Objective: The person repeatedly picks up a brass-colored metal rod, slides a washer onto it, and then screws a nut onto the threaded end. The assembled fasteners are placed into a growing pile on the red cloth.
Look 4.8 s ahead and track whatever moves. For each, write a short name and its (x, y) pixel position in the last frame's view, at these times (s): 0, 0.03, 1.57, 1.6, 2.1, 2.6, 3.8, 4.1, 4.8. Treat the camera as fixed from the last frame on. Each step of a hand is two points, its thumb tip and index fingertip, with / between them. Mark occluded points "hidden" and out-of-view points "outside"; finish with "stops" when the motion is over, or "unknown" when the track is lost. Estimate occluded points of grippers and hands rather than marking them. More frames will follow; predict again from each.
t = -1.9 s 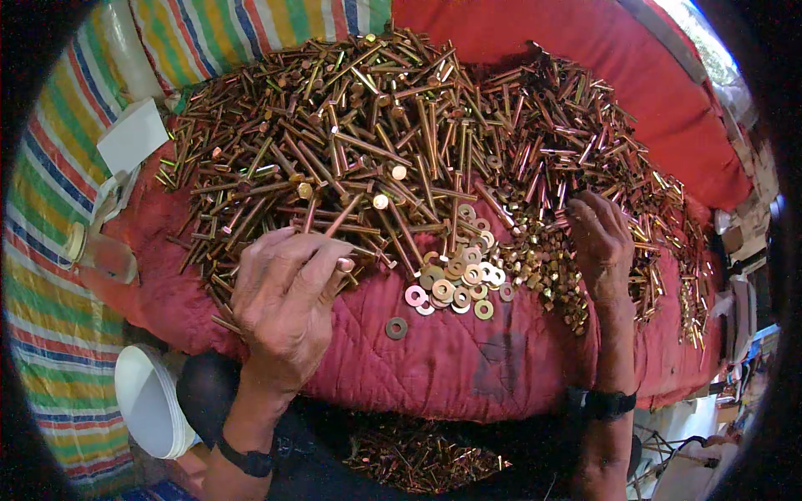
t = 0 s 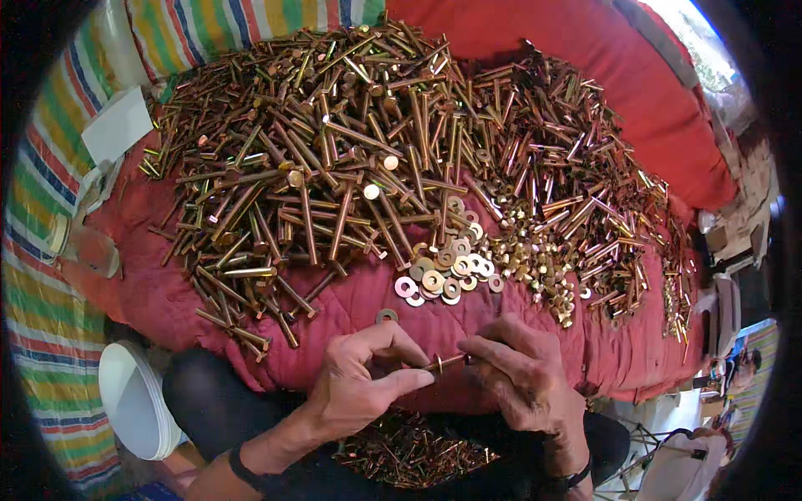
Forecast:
brass hex bolt: (436, 364) (436, 364) (433, 362) (432, 363) (433, 359) (436, 384) (438, 375) (437, 380) hidden
left hand: (429, 378)/(421, 365) (428, 379)/(419, 366) (433, 371)/(439, 361) (433, 370)/(439, 362) (426, 361)/(430, 363) (428, 384)/(429, 386) (431, 384)/(433, 376) (433, 395)/(430, 394) (424, 225)/(448, 209)
right hand: (480, 375)/(467, 339) (480, 377)/(467, 340) (505, 283)/(514, 282) (505, 286)/(514, 285) (495, 343)/(493, 319) (464, 391)/(461, 365) (454, 380)/(461, 357) (448, 383)/(461, 378) (563, 226)/(550, 199)

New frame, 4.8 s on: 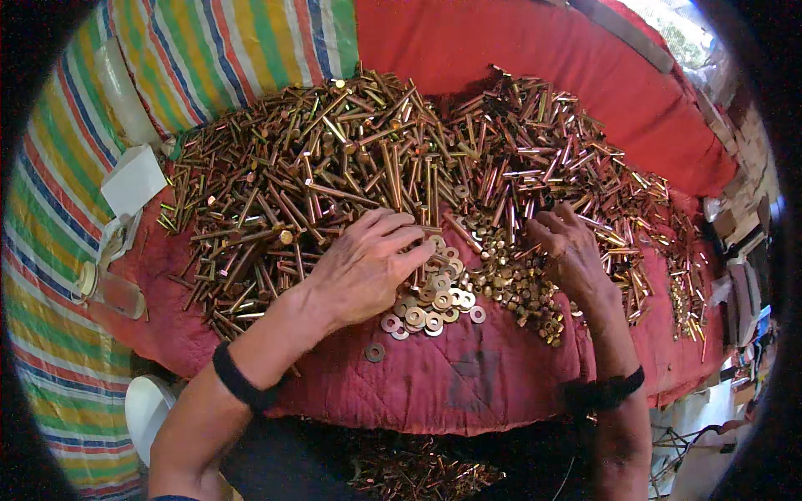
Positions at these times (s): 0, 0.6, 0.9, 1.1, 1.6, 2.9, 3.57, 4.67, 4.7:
brass hex bolt: hidden hidden (391, 277) (354, 339) (388, 352) (397, 359) (398, 389) (414, 392) (414, 390)
flat brass washer: hidden hidden hidden hidden (452, 341) (401, 359) (405, 387) hidden hidden
brass sleeve tube: hidden hidden hidden hidden hidden (511, 295) (459, 376) hidden hidden
left hand: (404, 266)/(424, 249) (409, 257)/(428, 237) (362, 269)/(375, 247) (347, 349)/(347, 334) (379, 369)/(379, 354) (381, 369)/(389, 356) (384, 395)/(390, 390) (407, 396)/(416, 387) (405, 395)/(415, 387)
right hand: (551, 246)/(534, 223) (481, 285)/(476, 268) (455, 312)/(464, 298) (452, 321)/(463, 311) (457, 346)/(454, 331) (491, 299)/(475, 287) (452, 393)/(441, 364) (504, 306)/(503, 286) (500, 305)/(499, 284)

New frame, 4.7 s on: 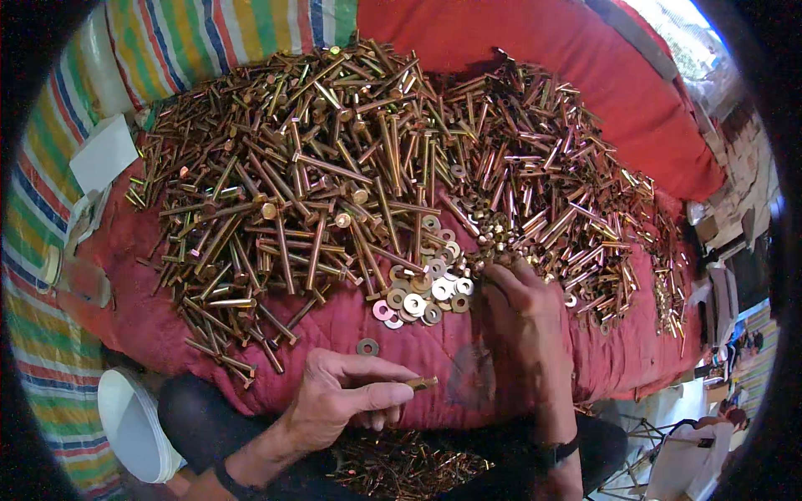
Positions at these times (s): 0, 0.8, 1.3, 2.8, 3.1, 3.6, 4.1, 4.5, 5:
brass hex bolt: (411, 385) (401, 370) (398, 366) (396, 391) (402, 381) (404, 381) (407, 384) hidden hidden
left hand: (403, 390)/(410, 380) (392, 376)/(401, 371) (388, 373)/(394, 369) (403, 397)/(401, 387) (394, 387)/(393, 381) (397, 387)/(400, 383) (401, 390)/(399, 387) (370, 336)/(392, 310) (394, 283)/(404, 260)
right hand: (496, 292)/(495, 270) (495, 308)/(473, 302) (460, 333)/(451, 319) (437, 366)/(450, 383) (437, 390)/(450, 356) (434, 377)/(445, 336) (424, 390)/(423, 360) (540, 247)/(526, 232) (520, 268)/(515, 251)

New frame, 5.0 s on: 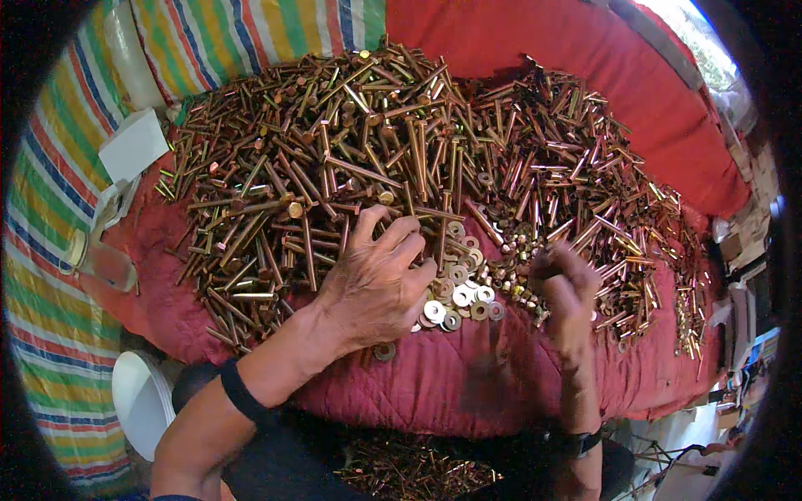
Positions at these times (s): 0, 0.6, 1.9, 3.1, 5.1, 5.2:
brass hex bolt: hidden (343, 311) (432, 355) (413, 350) (409, 357) (408, 356)
flat brass washer: hidden hidden (458, 346) (433, 342) hidden hidden
brass sleeve tube: hidden hidden (528, 316) (496, 313) hidden hidden
left hand: (416, 287)/(426, 265) (338, 321)/(336, 309) (412, 366)/(413, 359) (386, 360)/(387, 353) (400, 364)/(409, 357) (399, 364)/(408, 356)
right hand: (542, 279)/(538, 261) (468, 303)/(475, 297) (557, 274)/(530, 299) (482, 300)/(500, 276) (497, 289)/(498, 276) (495, 292)/(497, 278)

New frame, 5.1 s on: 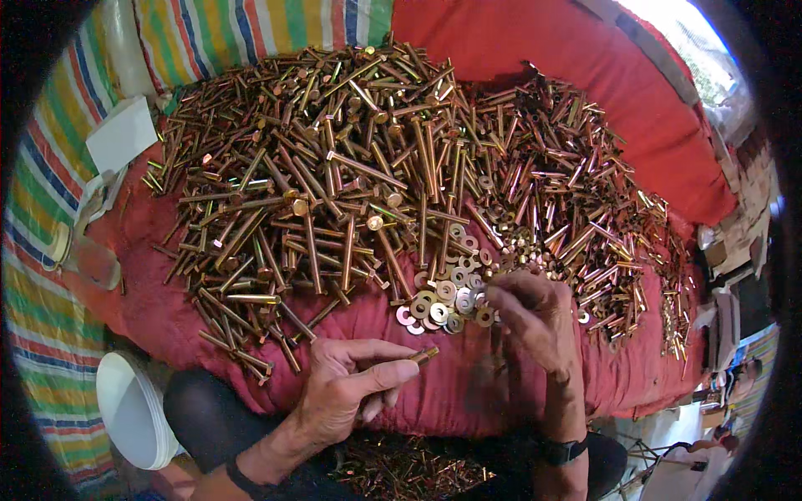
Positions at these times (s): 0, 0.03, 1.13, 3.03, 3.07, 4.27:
left hand: (406, 367)/(413, 359) (405, 367)/(412, 359) (399, 366)/(404, 371) (410, 381)/(406, 376) (410, 381)/(406, 376) (417, 358)/(426, 341)
right hand: (498, 292)/(498, 278) (496, 294)/(496, 280) (447, 346)/(441, 324) (445, 370)/(454, 353) (445, 368)/(456, 351) (502, 245)/(510, 222)

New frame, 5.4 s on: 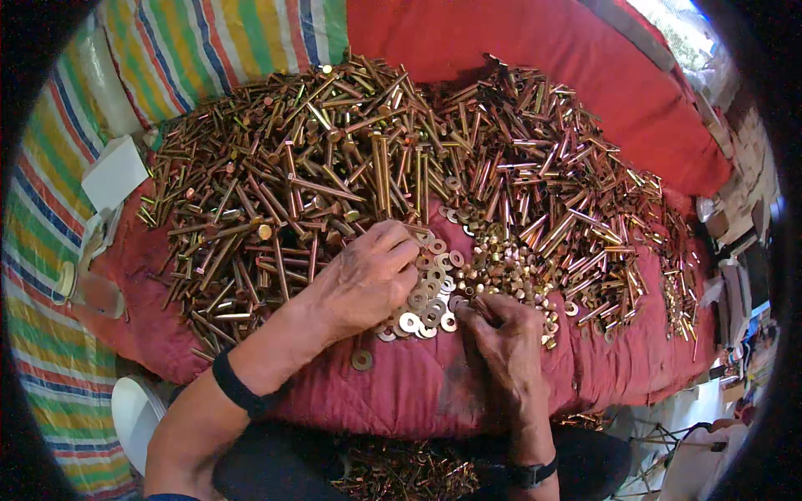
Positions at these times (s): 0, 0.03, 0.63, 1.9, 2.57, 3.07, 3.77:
brass hex bolt: hidden hidden hidden (382, 355) (390, 375) (368, 385) (400, 367)
flat brass washer: (459, 304) (458, 303) (467, 310) (410, 345) (411, 374) hidden hidden
brass sleeve tube: (484, 308) (483, 307) (480, 299) hidden (454, 366) (396, 385) hidden
left hand: (401, 280)/(410, 270) (400, 278)/(410, 269) (406, 271)/(416, 255) (392, 364)/(394, 346) (390, 384)/(392, 370) (376, 357)/(392, 341) (391, 367)/(398, 368)
right hand: (473, 315)/(477, 302) (471, 315)/(475, 301) (470, 309)/(467, 308) (450, 356)/(440, 325) (440, 387)/(438, 362) (399, 400)/(391, 372) (471, 295)/(475, 282)

